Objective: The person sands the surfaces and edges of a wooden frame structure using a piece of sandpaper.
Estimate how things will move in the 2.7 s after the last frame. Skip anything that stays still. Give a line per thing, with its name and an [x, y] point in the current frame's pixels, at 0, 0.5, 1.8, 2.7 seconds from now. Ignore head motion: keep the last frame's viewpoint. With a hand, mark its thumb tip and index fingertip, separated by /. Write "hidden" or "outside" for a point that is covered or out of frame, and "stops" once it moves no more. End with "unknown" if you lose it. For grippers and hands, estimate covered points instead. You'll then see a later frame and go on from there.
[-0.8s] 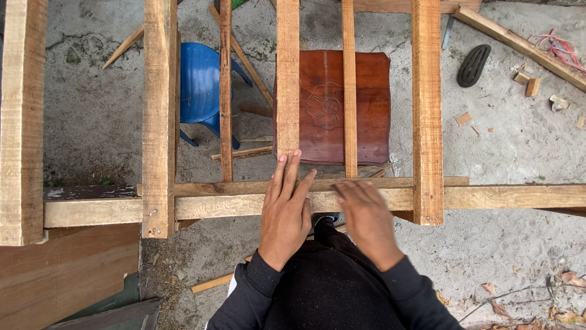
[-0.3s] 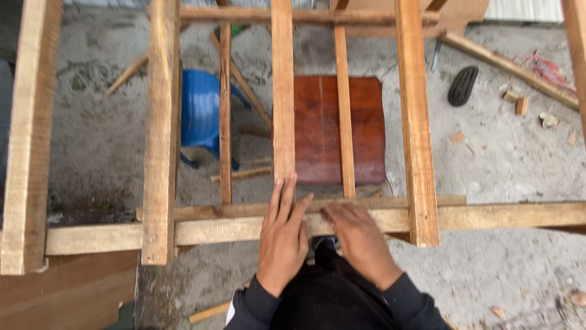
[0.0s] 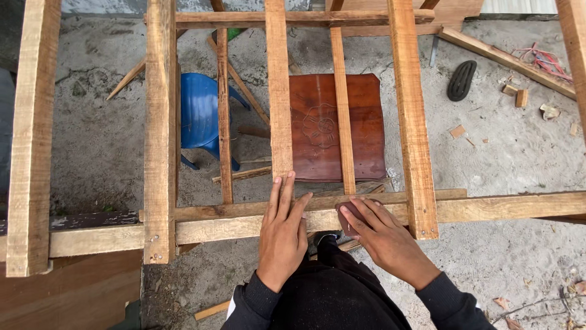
dark red sandpaper piece: [347, 218] [359, 218] [352, 225] [329, 224]
right hand: [351, 239]/[342, 207] [352, 227]/[349, 202] [356, 234]/[361, 218] [336, 238]/[336, 218]

